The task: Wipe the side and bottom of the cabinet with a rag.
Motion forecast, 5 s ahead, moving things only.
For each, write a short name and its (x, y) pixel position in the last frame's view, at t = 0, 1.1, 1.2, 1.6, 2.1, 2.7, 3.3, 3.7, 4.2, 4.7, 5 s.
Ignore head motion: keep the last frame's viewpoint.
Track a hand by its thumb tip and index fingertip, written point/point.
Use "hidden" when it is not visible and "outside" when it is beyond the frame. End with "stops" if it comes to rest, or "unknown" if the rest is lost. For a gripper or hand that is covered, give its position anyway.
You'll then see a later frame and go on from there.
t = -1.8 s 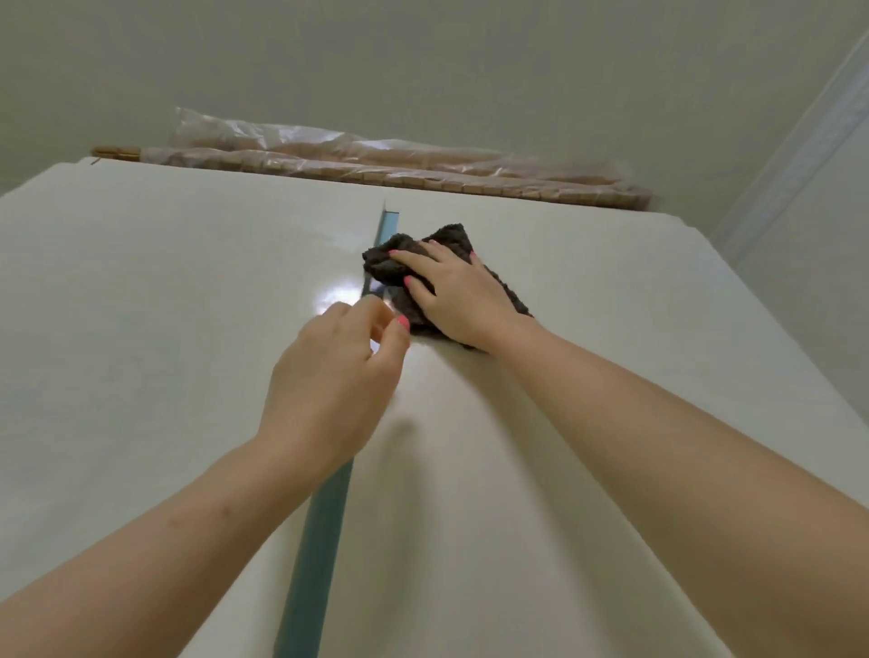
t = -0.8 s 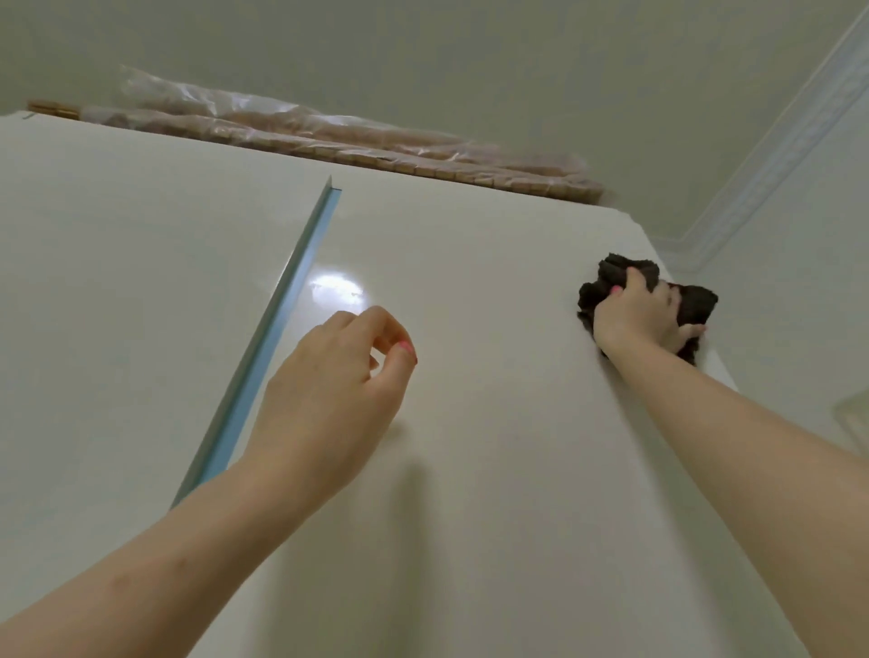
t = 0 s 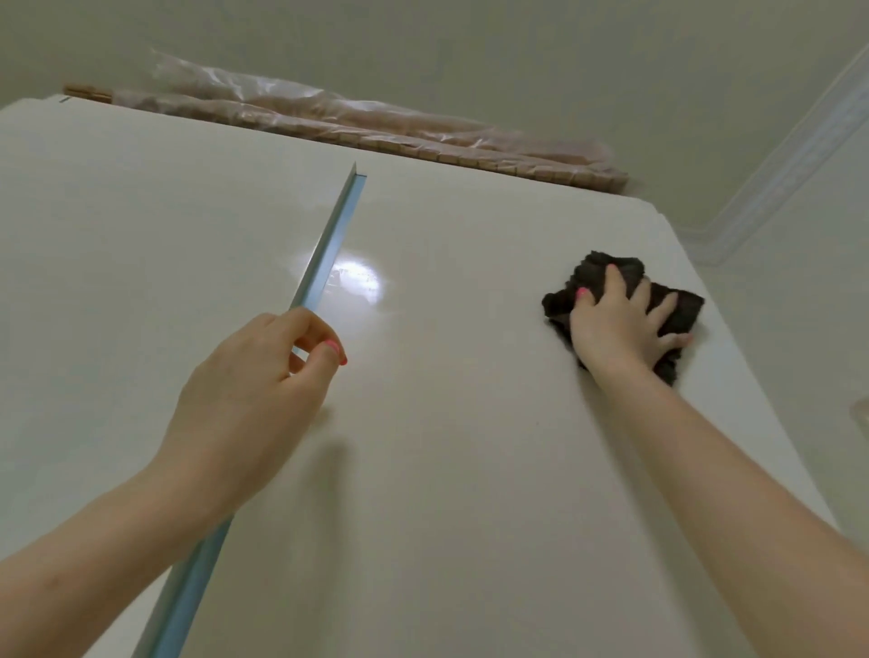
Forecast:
dark brown rag: (622, 312) (458, 436) (501, 390) (557, 427) (648, 362) (709, 375) (732, 472) outside (497, 577) (445, 430) (327, 618)
left hand: (325, 334)/(348, 355) (384, 352)/(399, 381) (404, 356)/(421, 384) (451, 377)/(463, 404) (515, 419)/(534, 451) (557, 443)/(565, 468) (530, 494)/(542, 525) (445, 523)/(464, 555) (348, 529)/(368, 559) (285, 521)/(313, 563) (218, 479)/(240, 522)
right hand: (586, 290)/(612, 266) (427, 467)/(379, 423) (482, 404)/(438, 366) (525, 443)/(483, 391) (608, 358)/(589, 318) (674, 369)/(654, 327) (695, 469)/(653, 415) outside (463, 591)/(411, 531) (391, 430)/(378, 372) outside/(220, 625)

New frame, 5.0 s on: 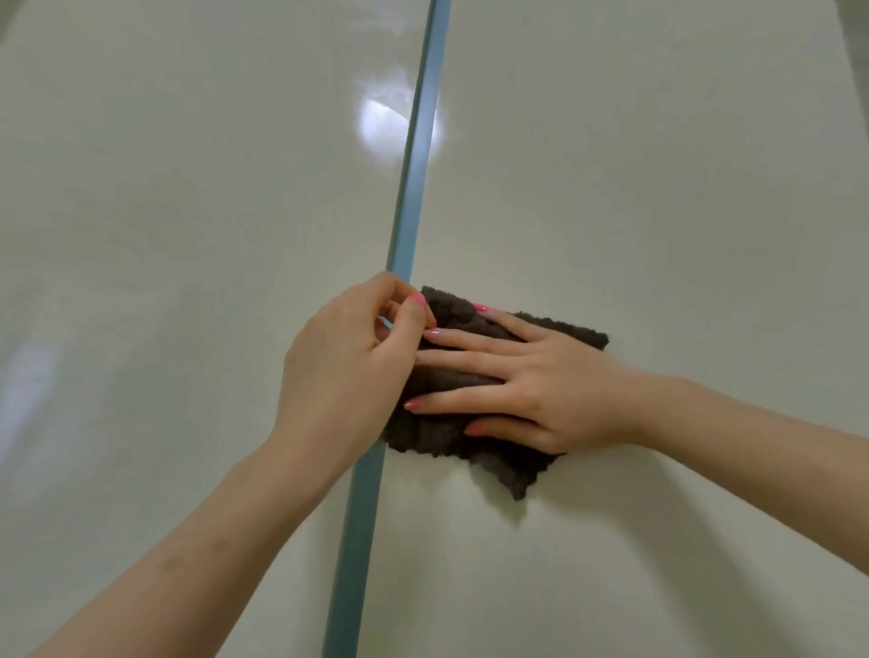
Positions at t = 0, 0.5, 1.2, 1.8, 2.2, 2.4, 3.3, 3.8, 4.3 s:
dark brown rag: (482, 384) (445, 352) (599, 418) (744, 388) (843, 412) (868, 367) (815, 590) (728, 554) outside
left hand: (416, 289)/(431, 318) (346, 318)/(370, 348) (490, 398)/(506, 423) (656, 480)/(662, 502) (731, 487)/(740, 510) (774, 518)/(764, 536) (742, 627)/(729, 635) (650, 626)/(647, 633) (513, 649)/(519, 652)
right hand: (462, 415)/(413, 385) (403, 389)/(370, 338) (547, 455)/(527, 369) (698, 410)/(679, 331) (821, 440)/(768, 381) (843, 390)/(795, 320) (752, 621)/(728, 519) (689, 556)/(657, 498) outside

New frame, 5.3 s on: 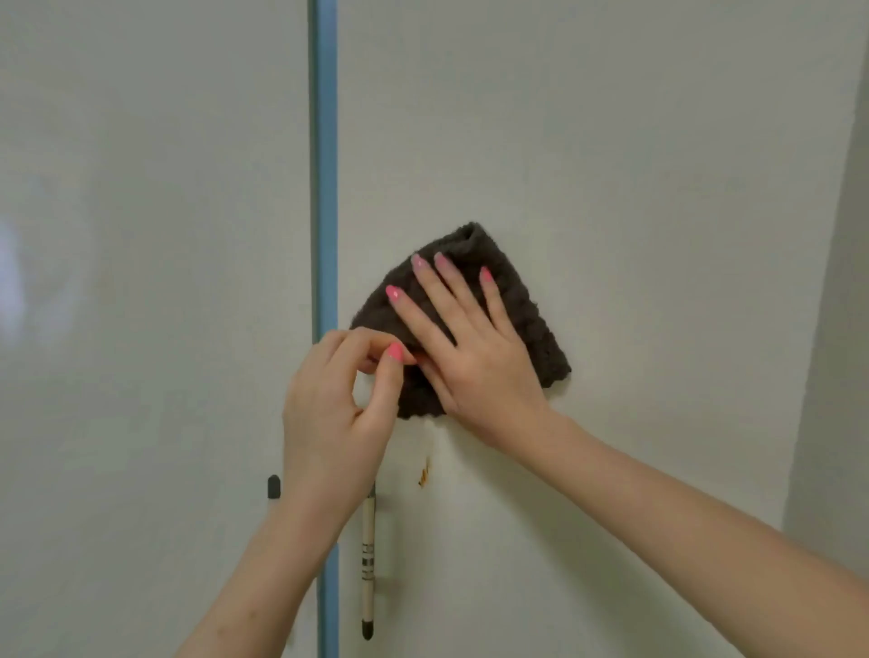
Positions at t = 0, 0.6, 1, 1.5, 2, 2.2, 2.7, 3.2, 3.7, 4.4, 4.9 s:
dark brown rag: (459, 323) (445, 260) (422, 395) (441, 381) (526, 399) (534, 455) (632, 393) (662, 597) (727, 458) (693, 474) (591, 560)
left hand: (392, 350)/(409, 361) (303, 347)/(326, 360) (319, 359)/(338, 372) (345, 361)/(362, 372) (411, 406)/(430, 419) (431, 441)/(445, 451) (490, 432)/(498, 442) (547, 453)/(553, 464) (585, 485)/(584, 495) (557, 526)/(566, 536) (468, 544)/(484, 553)
right hand: (420, 334)/(405, 280) (425, 266)/(377, 229) (411, 401)/(360, 396) (400, 394)/(366, 351) (510, 404)/(467, 376) (507, 469)/(472, 436) (618, 398)/(573, 377) (648, 597)/(604, 606) (700, 468)/(665, 443) (662, 485)/(639, 449) (575, 577)/(527, 560)

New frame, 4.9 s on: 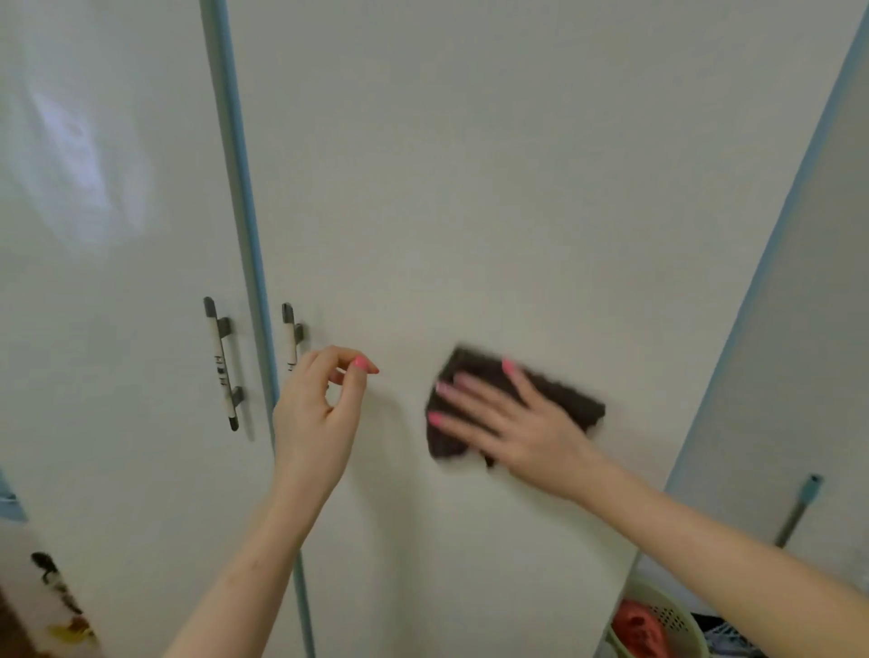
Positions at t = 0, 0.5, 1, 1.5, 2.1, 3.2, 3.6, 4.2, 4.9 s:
dark brown rag: (500, 404) (409, 455) (376, 356) (386, 393) (351, 495) (500, 506) (590, 449) (582, 579) (511, 625)
left hand: (357, 363)/(375, 374) (297, 377)/(316, 385) (261, 383)/(283, 391) (235, 402)/(250, 412) (231, 414)/(246, 421) (398, 452)/(415, 464) (433, 461)/(449, 474) (433, 481)/(444, 491) (382, 515)/(393, 522)
right hand: (483, 416)/(440, 397) (404, 472)/(363, 455) (358, 374)/(330, 341) (382, 401)/(352, 373) (342, 501)/(317, 492) (507, 519)/(463, 497) (600, 453)/(553, 438) (591, 591)/(539, 576) (522, 634)/(475, 630)

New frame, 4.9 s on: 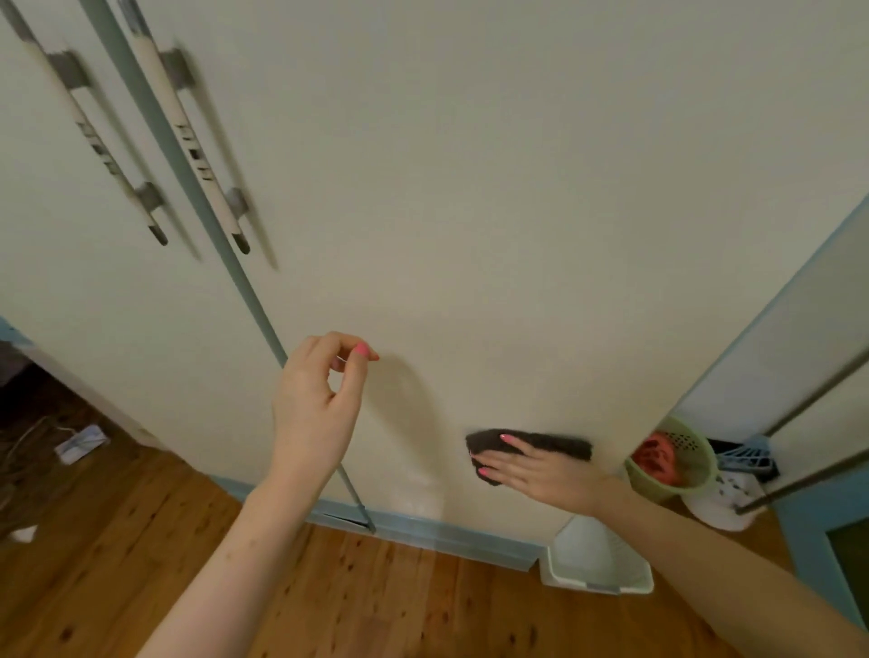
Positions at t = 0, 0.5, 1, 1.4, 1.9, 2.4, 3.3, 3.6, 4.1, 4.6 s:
dark brown rag: (523, 452) (452, 393) (420, 429) (383, 456) (372, 420) (480, 443) (567, 471) (550, 516) (509, 505) (438, 481)
left hand: (358, 346)/(376, 354) (335, 346)/(357, 352) (306, 362)/(328, 367) (280, 389)/(304, 392) (310, 409)/(329, 415) (355, 417)/(372, 424) (415, 454)/(413, 475) (406, 477)/(405, 499) (394, 483)/(392, 505) (366, 480)/(367, 498)
right hand: (533, 459)/(484, 454) (449, 409)/(408, 395) (414, 440)/(376, 430) (396, 466)/(358, 452) (355, 435)/(327, 422) (472, 454)/(441, 443) (558, 474)/(528, 465) (564, 528)/(516, 521) (514, 511)/(473, 508) (433, 491)/(406, 482)

